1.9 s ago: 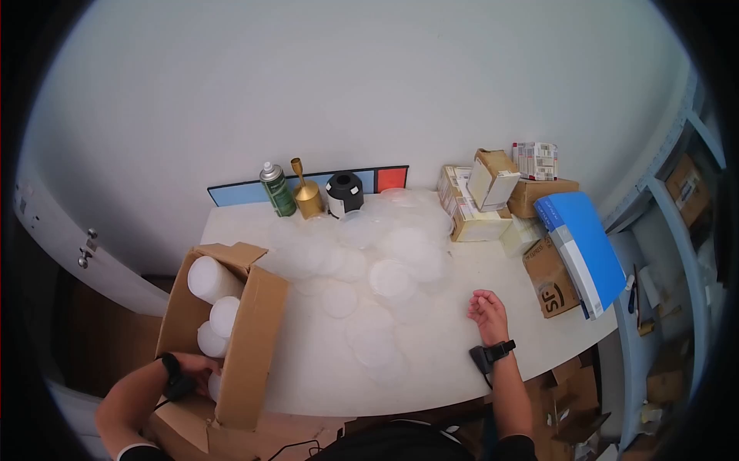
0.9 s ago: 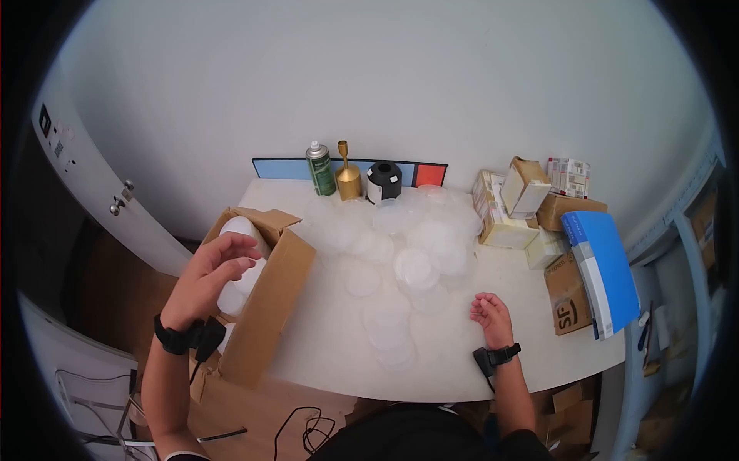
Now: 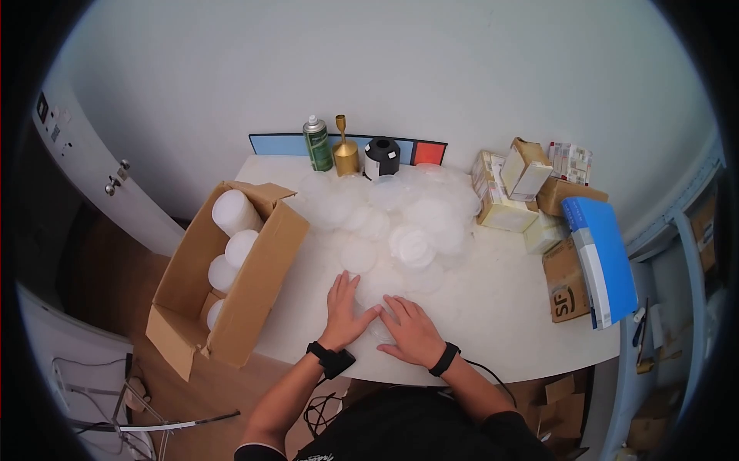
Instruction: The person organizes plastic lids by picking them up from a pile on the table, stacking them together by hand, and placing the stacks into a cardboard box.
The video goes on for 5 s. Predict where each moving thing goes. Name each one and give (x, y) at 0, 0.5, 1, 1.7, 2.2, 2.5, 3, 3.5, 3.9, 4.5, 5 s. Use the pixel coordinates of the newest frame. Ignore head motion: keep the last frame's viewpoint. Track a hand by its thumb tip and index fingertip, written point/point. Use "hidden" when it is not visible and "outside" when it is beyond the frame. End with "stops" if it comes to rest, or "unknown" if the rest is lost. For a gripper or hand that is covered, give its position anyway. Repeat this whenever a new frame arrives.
stack of translucent plastic lids: hidden hidden (413, 303) (415, 253) (409, 259) (404, 273) (407, 269) (409, 265) (409, 272) (408, 263) (404, 266)
translucent round plastic lid: hidden hidden (432, 329) (469, 324) (476, 325) (486, 321) (460, 300) (425, 261) (417, 270) hidden hidden
left hand: (376, 309)/(356, 277) (390, 323)/(381, 293) (389, 321)/(408, 297) (407, 260)/(407, 266) (409, 274)/(414, 262) (402, 279)/(412, 273) (400, 273)/(410, 272) (404, 275)/(414, 266) (401, 267)/(413, 263) (387, 253)/(408, 251) (380, 255)/(407, 252)
right hand: (382, 347)/(381, 307) (425, 334)/(440, 296) (431, 348)/(442, 308) (463, 343)/(484, 311) (466, 341)/(496, 313) (479, 330)/(501, 313) (466, 306)/(468, 299) (440, 254)/(440, 246) (429, 266)/(430, 254) (426, 264)/(429, 259) (421, 265)/(427, 259)

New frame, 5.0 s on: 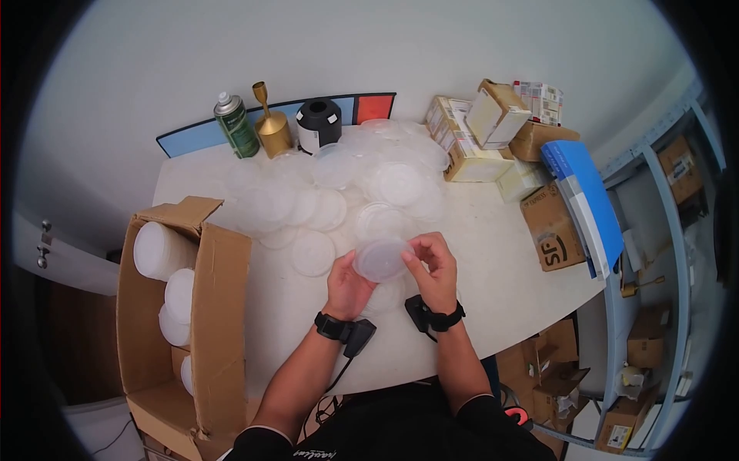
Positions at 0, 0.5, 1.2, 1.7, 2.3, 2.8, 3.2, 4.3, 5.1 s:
translucent round plastic lid: (444, 296) (444, 296) (444, 296) (444, 296) (444, 296) (444, 299) (431, 299) (386, 270) hidden
left hand: (349, 252)/(381, 239) (352, 257)/(387, 243) (356, 262)/(391, 243) (357, 265)/(391, 243) (357, 260)/(393, 241) (358, 263)/(393, 241) (356, 262)/(393, 240) (373, 273)/(389, 239) (355, 252)/(383, 237)
right hand: (405, 254)/(410, 246) (399, 258)/(405, 249) (403, 259)/(408, 249) (399, 260)/(404, 248) (460, 300)/(475, 270) (446, 319)/(464, 277) (440, 306)/(443, 273) (376, 290)/(400, 262) (373, 293)/(384, 261)

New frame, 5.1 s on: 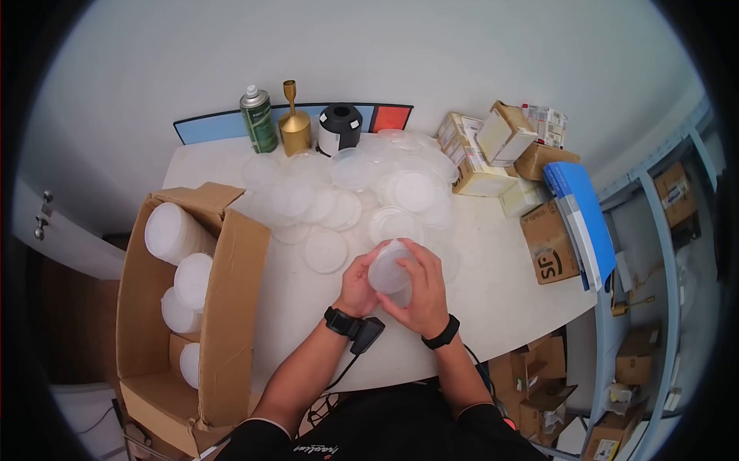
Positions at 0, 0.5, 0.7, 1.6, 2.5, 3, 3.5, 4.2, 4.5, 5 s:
stack of translucent plastic lids: (390, 267) (389, 271) (390, 272) (390, 276) (390, 276) (390, 275) (390, 271) (407, 273) (486, 257) (496, 253)
left hand: (371, 251)/(397, 238) (372, 253)/(402, 242) (375, 252)/(406, 242) (376, 251)/(402, 242) (373, 252)/(402, 241) (374, 248)/(405, 240) (375, 248)/(407, 239) (395, 267)/(420, 242) (373, 257)/(381, 235) (336, 256)/(342, 247)
right hand: (385, 290)/(401, 259) (385, 290)/(399, 259) (386, 291)/(401, 260) (382, 294)/(403, 259) (383, 298)/(404, 263) (383, 298)/(403, 259) (382, 293)/(404, 258) (393, 293)/(418, 259) (471, 271)/(498, 245) (490, 270)/(503, 244)

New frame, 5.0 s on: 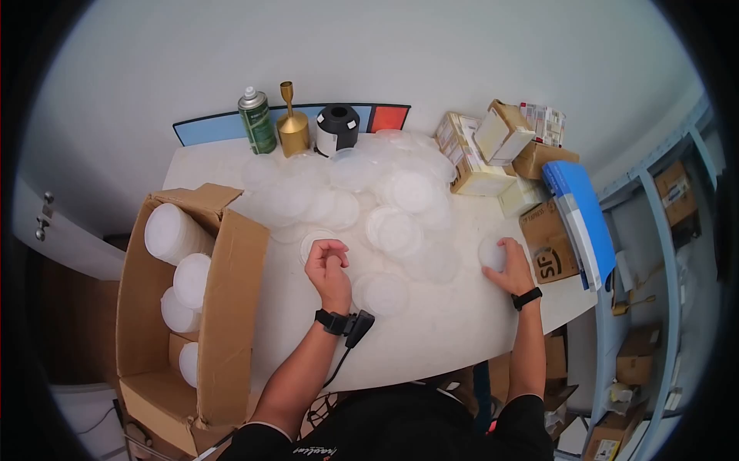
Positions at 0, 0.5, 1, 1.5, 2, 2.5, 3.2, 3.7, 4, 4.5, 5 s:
small stack of translucent lids: (385, 295) (385, 295) (376, 290) (378, 291) (376, 290) (383, 280) (379, 262) (391, 269) (388, 265) (383, 259) (380, 268)
translucent round plastic lid: hidden hidden hidden hidden hidden hidden (417, 268) (400, 269) (409, 264) (431, 255) (431, 261)
left hand: (334, 256)/(339, 247) (345, 256)/(348, 250) (358, 266)/(360, 256) (359, 260)/(361, 252) (358, 261)/(361, 253) (368, 264)/(370, 250) (375, 257)/(378, 258) (392, 270)/(392, 259) (383, 263)/(383, 254) (372, 254)/(376, 256) (376, 257)/(375, 245)
right hand: (488, 270)/(501, 244) (391, 318)/(397, 285) (372, 314)/(374, 272) (377, 313)/(381, 267) (377, 313)/(379, 274) (388, 304)/(392, 261) (393, 289)/(424, 235) (385, 287)/(402, 236) (412, 269)/(427, 248) (445, 254)/(451, 258) (441, 265)/(451, 259)

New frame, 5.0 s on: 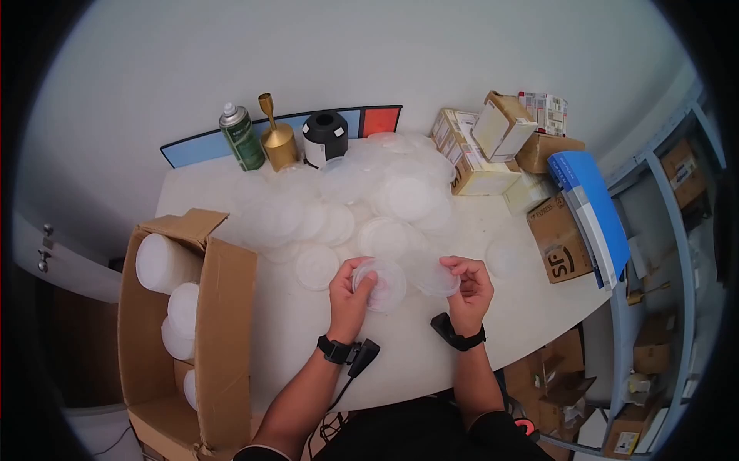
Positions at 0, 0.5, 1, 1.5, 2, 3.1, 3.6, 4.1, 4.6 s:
small stack of translucent lids: (379, 285) (386, 299) (387, 302) (387, 308) (390, 306) (403, 293) (403, 302) (516, 252) (505, 254)
translucent round plastic lid: (433, 274) (392, 297) (389, 300) (404, 295) hidden hidden hidden hidden hidden
left hand: (374, 273)/(372, 260) (365, 275)/(386, 270) (356, 264)/(393, 277) (354, 263)/(394, 278) (379, 286)/(395, 276) (386, 288)/(390, 270) (388, 289)/(399, 274) (377, 279)/(388, 266) (377, 280)/(387, 267)
right hand: (444, 278)/(454, 270) (409, 303)/(410, 290) (407, 299)/(401, 289) (423, 283)/(418, 278) (404, 293)/(395, 285) (401, 317)/(418, 271) (403, 326)/(414, 290) (503, 259)/(528, 250) (494, 262)/(519, 253)

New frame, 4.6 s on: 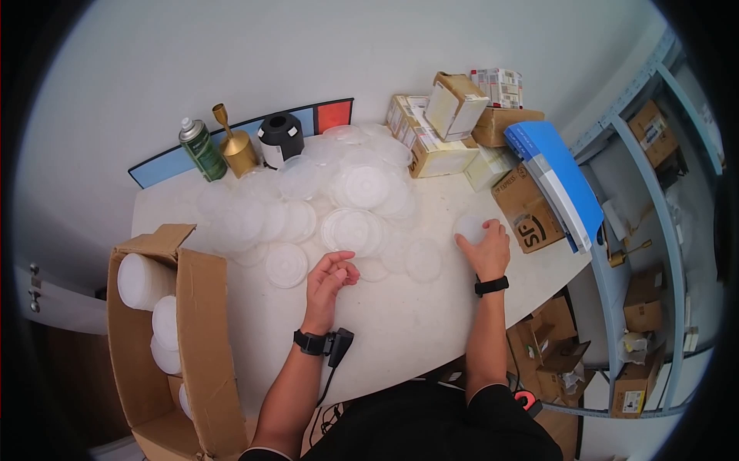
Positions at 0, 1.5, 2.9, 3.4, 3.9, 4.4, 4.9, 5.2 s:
stack of translucent plastic lids: (470, 230) (470, 230) (470, 230) (470, 230) (471, 233) (455, 239) (474, 233) (474, 232)
translucent round plastic lid: (424, 260) (360, 289) (441, 234) (478, 232) hidden hidden hidden hidden
left hand: (342, 270)/(352, 256) (349, 268)/(355, 257) (329, 259)/(350, 254) stops
right hand: (461, 239)/(486, 227) (375, 310)/(369, 289) (429, 250)/(457, 223) (467, 244)/(493, 228) (465, 250)/(484, 225) (454, 261)/(466, 225) (478, 240)/(501, 226) (470, 244)/(493, 227)

